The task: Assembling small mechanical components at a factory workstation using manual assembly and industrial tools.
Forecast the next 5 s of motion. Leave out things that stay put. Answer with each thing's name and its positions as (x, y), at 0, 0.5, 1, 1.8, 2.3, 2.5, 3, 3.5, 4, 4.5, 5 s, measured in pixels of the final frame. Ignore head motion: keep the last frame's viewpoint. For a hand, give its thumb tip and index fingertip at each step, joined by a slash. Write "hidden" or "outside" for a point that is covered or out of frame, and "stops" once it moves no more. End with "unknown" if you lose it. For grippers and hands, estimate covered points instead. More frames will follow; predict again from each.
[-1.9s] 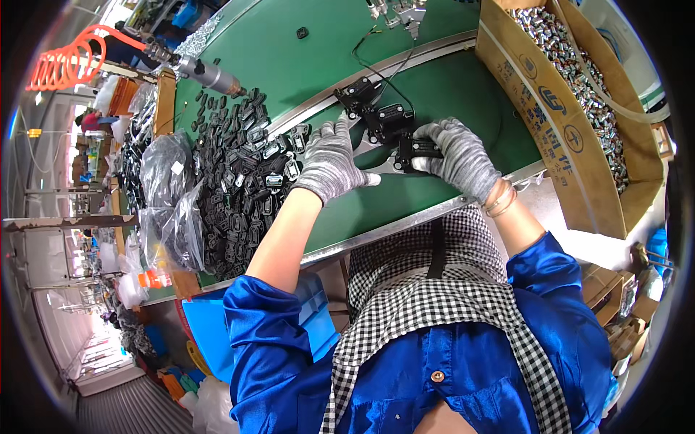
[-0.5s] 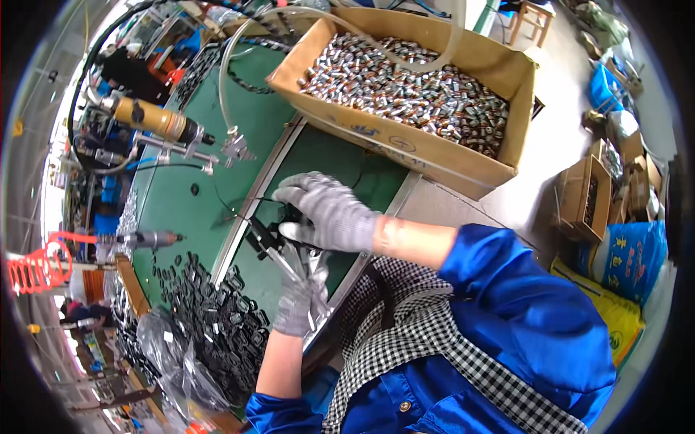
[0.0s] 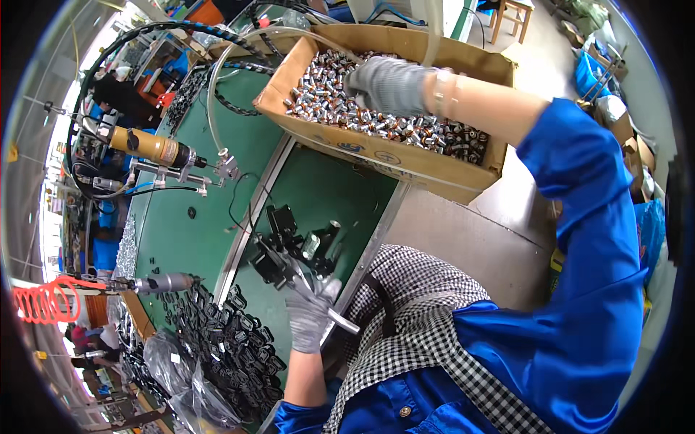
black brake lever assembly with silver handle: (318, 252) (341, 278) (321, 281) (305, 278) (300, 281) (302, 282) (303, 284) (304, 282) (309, 283) (340, 288) (360, 280)
black brake lever assembly with silver handle: (285, 230) (311, 253) (281, 241) (262, 244) (252, 250) (250, 251) (248, 255) (252, 247) (259, 250) (289, 247) (325, 255)
black brake lever assembly with silver handle: (269, 265) (302, 288) (270, 298) (256, 304) (254, 313) (256, 316) (256, 317) (257, 308) (262, 309) (279, 312) (326, 325)
silver bolt with copper washers: hidden hidden hidden (280, 267) (296, 251) (306, 250) (307, 254) (326, 242) (329, 247) (373, 253) (393, 254)
silver bolt with copper washers: hidden hidden hidden hidden hidden hidden hidden hidden hidden (251, 190) (257, 220)
left hand: (336, 281)/(317, 273) (344, 301)/(337, 307) (347, 306)/(320, 286) (333, 303)/(326, 304) (326, 301)/(306, 295) (328, 300)/(300, 290) (321, 297)/(309, 313) (332, 298)/(302, 287) (331, 300)/(302, 289) (349, 306)/(327, 285) (345, 315)/(332, 303)
right hand: (364, 101)/(360, 94) (358, 114)/(356, 107) (298, 172)/(285, 169) (294, 290)/(272, 268) (300, 251)/(299, 232) (298, 244)/(315, 228) (304, 244)/(329, 234) (306, 107)/(306, 104) (343, 105)/(342, 96) (252, 188)/(249, 183) (256, 216)/(257, 207)

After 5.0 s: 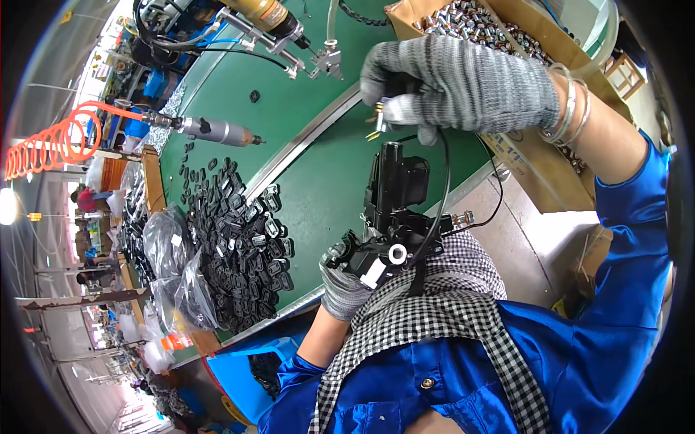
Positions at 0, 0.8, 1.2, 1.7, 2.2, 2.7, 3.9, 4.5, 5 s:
black brake lever assembly with silver handle: (418, 230) (415, 253) (415, 257) (416, 254) (408, 260) (411, 256) (408, 202) (412, 207) (412, 210)
black brake lever assembly with silver handle: (395, 190) (392, 219) (396, 223) (395, 219) (388, 221) (383, 213) (377, 155) (372, 174) (376, 184)
black brake lever assembly with silver handle: (369, 260) (364, 287) (364, 292) (364, 286) (358, 277) (351, 267) (355, 210) stops
silver bolt with copper washers: (462, 219) (462, 244) (463, 248) (459, 246) (451, 248) (441, 251) (445, 181) (450, 181) (454, 185)
silver bolt with copper washers: (381, 117) (390, 167) (398, 169) (404, 177) (405, 173) (380, 161) (370, 100) (371, 102) hidden
silver bolt with copper washers: hidden hidden hidden hidden hidden hidden (399, 43) (371, 174) (372, 169)
left hand: (388, 258)/(381, 241) (382, 263)/(380, 243) (376, 259)/(373, 240) (355, 259)/(363, 243) (358, 265)/(360, 252) (379, 263)/(374, 254) (380, 243)/(360, 225) (391, 240)/(382, 235) (394, 241)/(388, 241)
right hand: (388, 112)/(384, 104) (409, 173)/(386, 146) (405, 198)/(385, 158) (393, 167)/(415, 134) (403, 158)/(415, 151) (418, 108)/(431, 115) (404, 44)/(385, 37) (388, 176)/(373, 154) (389, 173)/(375, 153)

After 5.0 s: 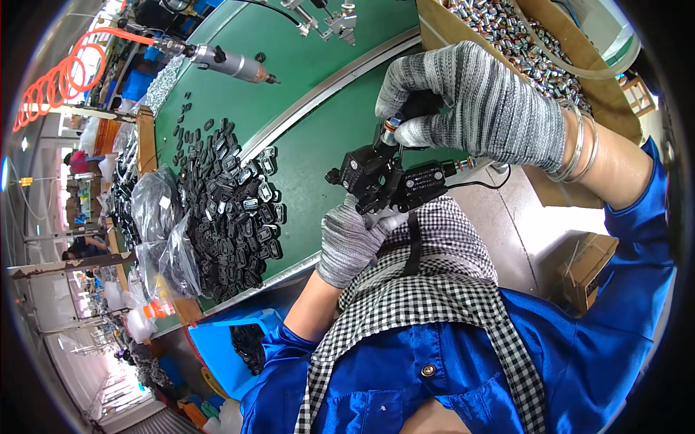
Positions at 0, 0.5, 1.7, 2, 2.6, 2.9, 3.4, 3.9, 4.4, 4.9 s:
black brake lever assembly with silver handle: (419, 184) (423, 187) (424, 179) (419, 180) (416, 179) (416, 177) (357, 142) (356, 154) stops
black brake lever assembly with silver handle: (386, 152) (388, 149) (393, 128) (386, 139) (385, 126) (385, 119) (339, 118) stops
black brake lever assembly with silver handle: (364, 174) (366, 172) (372, 167) (368, 169) (364, 168) (362, 166) (311, 134) (302, 128) stops
silver bolt with copper washers: (465, 164) (468, 169) (463, 164) (458, 163) (457, 161) (459, 158) (390, 123) (392, 148) stops
silver bolt with copper washers: hidden hidden (406, 71) (399, 72) (395, 72) (394, 66) (369, 77) (347, 87) stops
silver bolt with copper washers: (391, 128) (398, 127) (410, 133) (403, 138) (403, 135) (401, 132) (458, 65) (471, 172) (455, 179) (426, 177)
left hand: (397, 214)/(390, 214) (397, 216)/(392, 216) (392, 211)/(374, 191) (393, 213)/(368, 188) (394, 214)/(369, 185) (388, 212)/(373, 194) (356, 180)/(338, 168) (372, 173)/(351, 156) (415, 185)/(415, 175) (413, 176)/(418, 165)
right hand: (409, 134)/(397, 112) (411, 140)/(406, 114) (392, 108)/(440, 126) (404, 138)/(418, 131) (410, 121)/(408, 113) (413, 121)/(405, 111) (486, 70)/(461, 73) (484, 174)/(466, 169) (469, 181)/(450, 175) (439, 179)/(431, 171)

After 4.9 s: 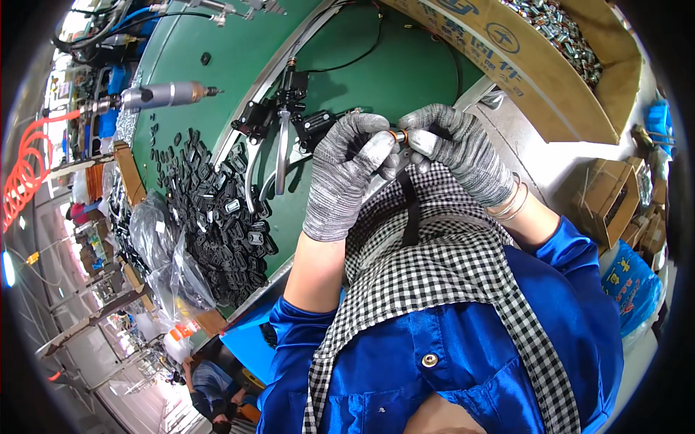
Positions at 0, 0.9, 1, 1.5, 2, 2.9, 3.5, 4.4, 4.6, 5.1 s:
black brake lever assembly with silver handle: (255, 119) (255, 119) (254, 121) (256, 143) (287, 157) (295, 170) (286, 170) (291, 171) stops
silver bolt with copper washers: (400, 137) (368, 158) (368, 154) (337, 86) (313, 106) (324, 127) (316, 124) (330, 118) (334, 122) (328, 131)
left hand: (383, 140)/(386, 125) (264, 148)/(232, 141) (269, 145)/(237, 135) (285, 160)/(231, 153) (320, 185)/(257, 170) (324, 200)/(264, 187) (321, 197)/(249, 183) (323, 200)/(260, 182) (326, 203)/(260, 185) (320, 200)/(253, 183)
right hand: (414, 136)/(404, 128) (373, 158)/(369, 150) (373, 162)/(368, 149) (344, 97)/(333, 72) (328, 110)/(312, 88) (344, 122)/(332, 104) (319, 114)/(330, 117) (339, 133)/(332, 102) (340, 140)/(338, 109) (316, 121)/(344, 112)

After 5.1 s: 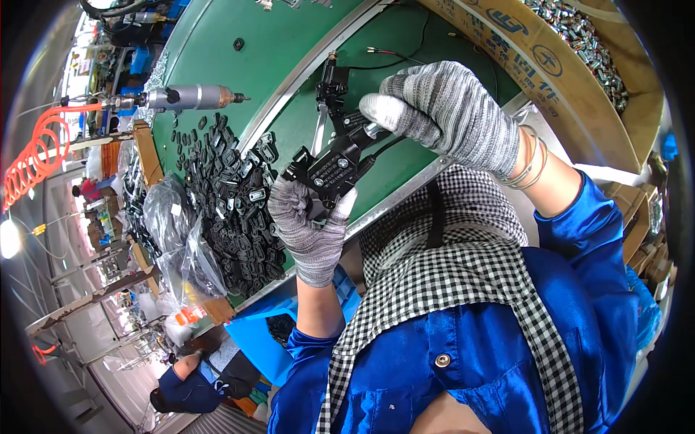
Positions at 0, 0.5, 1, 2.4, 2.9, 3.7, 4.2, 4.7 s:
black brake lever assembly with silver handle: hidden hidden hidden (357, 125) (361, 129) (362, 128) (363, 127) (233, 215)
black brake lever assembly with silver handle: (333, 85) (333, 85) (333, 85) (333, 85) (322, 101) (328, 100) (318, 108) (175, 207)
black brake lever assembly with silver handle: (337, 168) (338, 159) (341, 148) (306, 85) (300, 92) (304, 103) (309, 110) (189, 207)
silver bolt with copper washers: hidden hidden hidden hidden hidden (383, 101) (388, 109) (243, 170)
silver bolt with copper washers: (332, 55) (332, 55) (332, 55) (332, 55) (327, 72) (321, 71) (309, 82) (117, 200)
silver bolt with copper washers: (375, 129) (375, 122) (387, 106) (321, 59) (315, 64) (315, 76) (251, 112) (172, 175)
left hand: (353, 197)/(288, 173) (354, 193)/(288, 167) (358, 186)/(298, 156) (328, 143)/(313, 135) (313, 159)/(307, 151) (353, 182)/(308, 145) (349, 169)/(340, 169) (240, 286)/(253, 252)
right hand: (367, 118)/(390, 112) (372, 106)/(388, 114) (389, 80)/(393, 99) (406, 122)/(398, 103) (403, 116)/(396, 99) (402, 113)/(393, 90) (411, 114)/(400, 83) (418, 108)/(415, 81)

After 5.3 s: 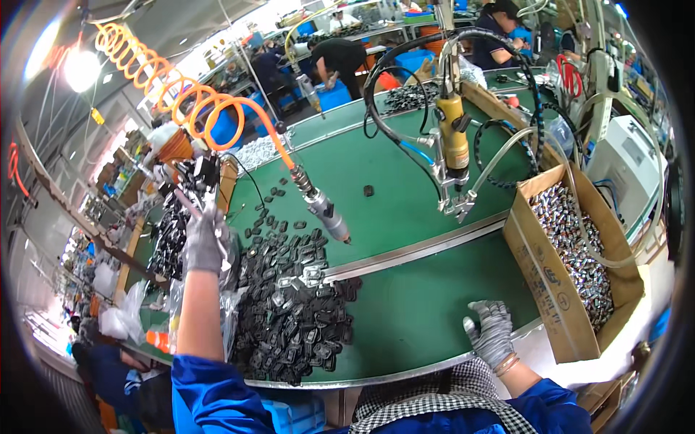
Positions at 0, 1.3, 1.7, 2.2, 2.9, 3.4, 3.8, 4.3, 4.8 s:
black brake lever assembly with silver handle: (206, 179) (340, 154) stops
black brake lever assembly with silver handle: (193, 177) (332, 149) stops
black brake lever assembly with silver handle: (174, 184) (318, 158) stops
bunch of black plastic covers: (266, 217) (266, 217) (260, 220) (280, 241) (268, 255) (280, 254) (292, 249) (291, 234) (291, 234)
left hand: (213, 203)/(216, 211) (291, 170)/(282, 164) (288, 183)/(280, 177) (296, 218)/(281, 214) (269, 229)/(257, 224) (283, 213)/(269, 213) (306, 249)/(298, 239) (376, 194)/(375, 178) (309, 228)/(312, 223)
right hand: (468, 322)/(475, 306) (477, 321)/(481, 310) (483, 326)/(486, 315) (487, 323)/(489, 313) (487, 324)/(487, 312) (480, 320)/(481, 309) (483, 320)/(482, 310) (480, 319)/(481, 309) (467, 326)/(469, 314)

